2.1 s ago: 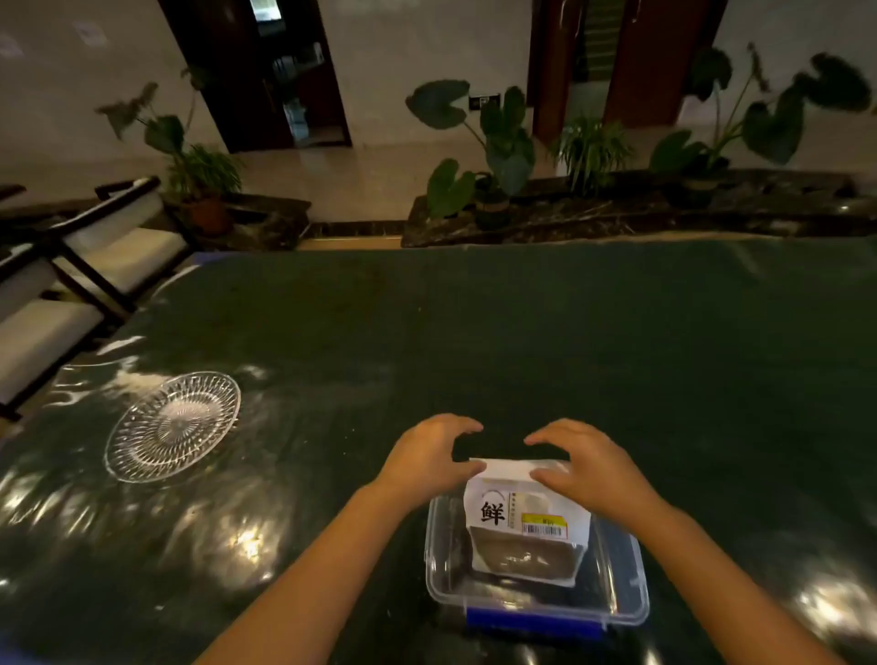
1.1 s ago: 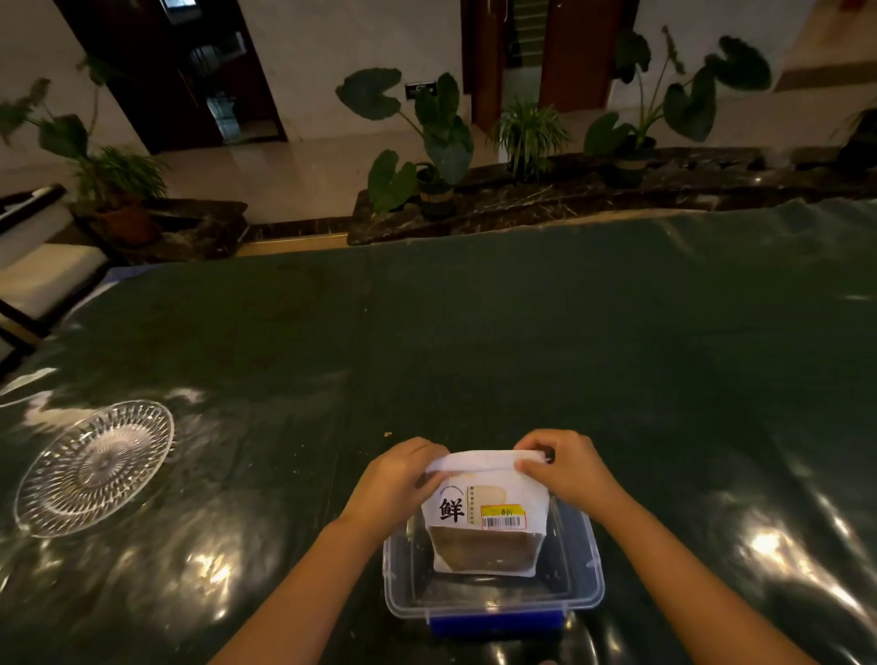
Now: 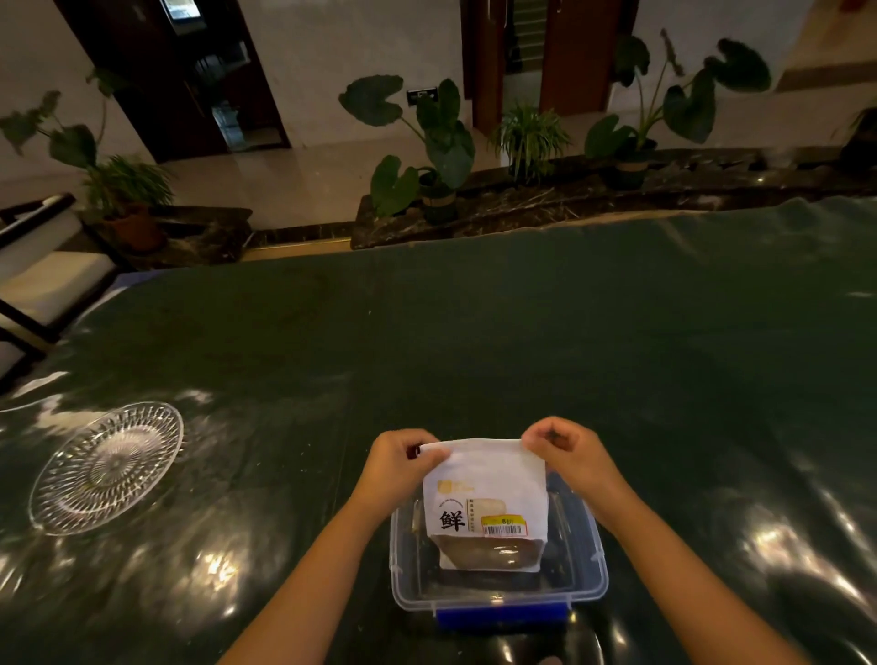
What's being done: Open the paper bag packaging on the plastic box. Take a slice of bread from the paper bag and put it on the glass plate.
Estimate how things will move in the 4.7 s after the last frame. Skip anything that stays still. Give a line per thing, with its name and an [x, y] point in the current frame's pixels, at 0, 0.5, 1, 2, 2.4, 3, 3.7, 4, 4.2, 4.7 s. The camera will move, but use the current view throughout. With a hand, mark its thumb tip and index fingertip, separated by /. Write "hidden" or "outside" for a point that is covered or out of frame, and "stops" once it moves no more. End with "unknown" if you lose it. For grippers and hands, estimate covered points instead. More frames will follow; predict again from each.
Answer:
left hand: [446, 449]/[450, 455] [446, 453]/[448, 444] [435, 449]/[442, 426] [463, 486]/[469, 470] [459, 556]/[467, 523] [455, 539]/[463, 529] [414, 464]/[414, 476] [423, 477]/[423, 489] [434, 475]/[432, 487] [436, 471]/[435, 482]
right hand: [519, 442]/[521, 441] [525, 426]/[529, 431] [534, 430]/[528, 415] [517, 425]/[522, 433] [520, 390]/[521, 391] [508, 478]/[506, 470] [522, 507]/[534, 476] [513, 503]/[521, 463] [462, 489]/[447, 454] [482, 497]/[476, 470]

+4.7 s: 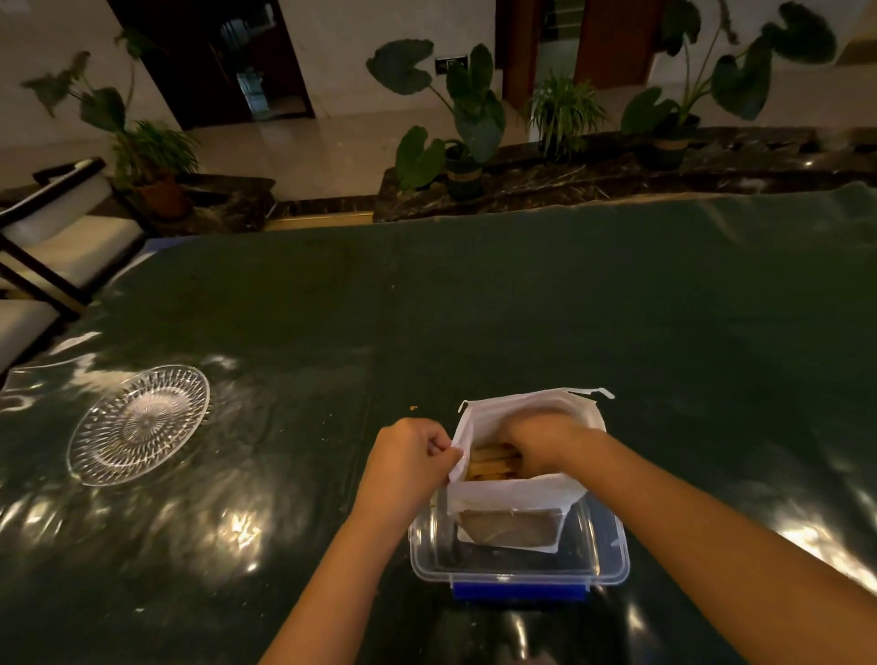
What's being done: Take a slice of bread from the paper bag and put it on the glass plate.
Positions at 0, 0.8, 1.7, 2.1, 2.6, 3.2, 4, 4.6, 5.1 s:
pair of bread slices: [493, 454] [521, 439] [492, 340] [261, 380] outside [20, 411] [122, 385] [152, 388] [143, 387]
left hand: [462, 447]/[461, 458] [474, 431]/[469, 411] [440, 337]/[445, 303] [217, 386]/[209, 352] outside [9, 407]/[5, 391] [116, 387]/[115, 372] [140, 383]/[148, 376] [131, 377]/[137, 373]
right hand: [505, 476]/[499, 449] [531, 432]/[521, 432] [534, 274]/[507, 216] [310, 365]/[308, 303] [18, 458]/outside [69, 401]/[77, 365] [151, 384]/[153, 361] [176, 380]/[187, 366] [167, 380]/[176, 373]

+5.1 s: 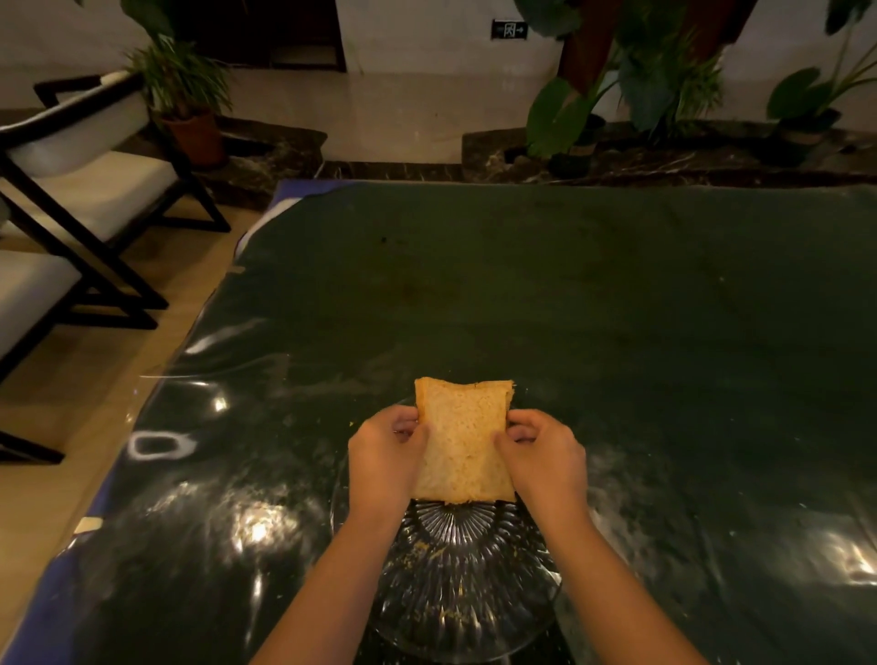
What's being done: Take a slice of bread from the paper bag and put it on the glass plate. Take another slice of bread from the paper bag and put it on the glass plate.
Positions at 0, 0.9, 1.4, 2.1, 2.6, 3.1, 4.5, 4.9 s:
pair of bread slices: [463, 440] [463, 464] [459, 448] stops
left hand: [423, 418]/[421, 407] [422, 461]/[422, 437] [420, 441]/[402, 408] unknown
right hand: [497, 427]/[500, 413] [499, 453]/[496, 431] [506, 447]/[513, 421] unknown

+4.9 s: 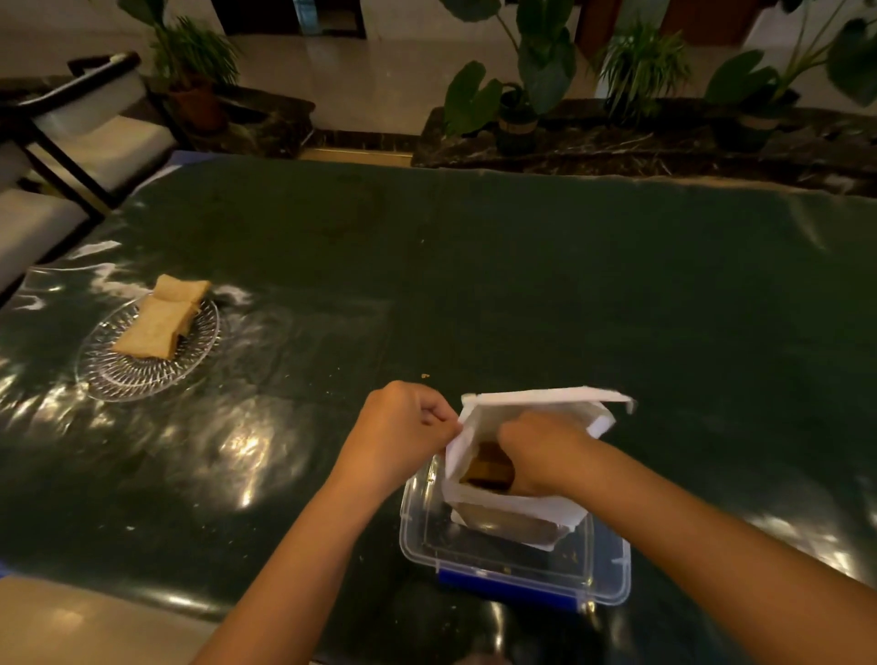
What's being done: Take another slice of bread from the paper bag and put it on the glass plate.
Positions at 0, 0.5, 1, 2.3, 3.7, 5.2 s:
white paper bread bag: [521, 473] [533, 492] [538, 497] [560, 510] hidden hidden
pair of bread slices: [489, 469] [513, 500] [507, 498] [525, 356] [18, 326] [53, 330]
left hand: [461, 423]/[466, 430] [467, 448]/[473, 456] [471, 454]/[477, 462] [474, 343]/[478, 302] [32, 332]/[37, 308] [89, 344]/[98, 322]
right hand: [499, 487]/[501, 461] [529, 533]/[509, 482] [510, 514]/[509, 488] [544, 320]/[533, 218] [101, 335]/[119, 319] [129, 340]/[132, 333]

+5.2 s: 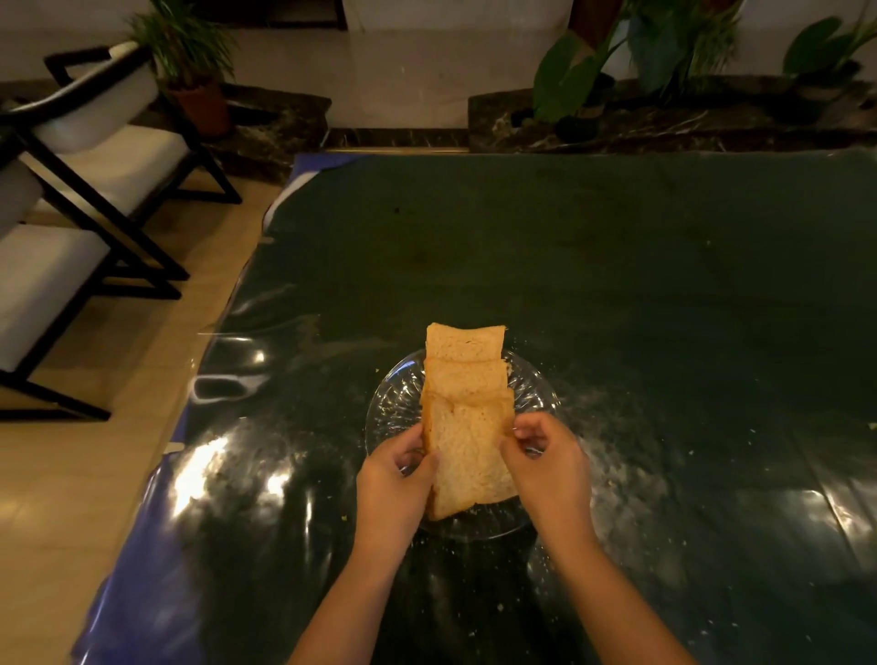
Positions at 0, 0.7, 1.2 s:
left hand: [436, 455]/[430, 416] [429, 478]/[411, 436] [423, 465]/[422, 435]
right hand: [498, 438]/[504, 427] [507, 461]/[516, 444] [506, 458]/[502, 442]

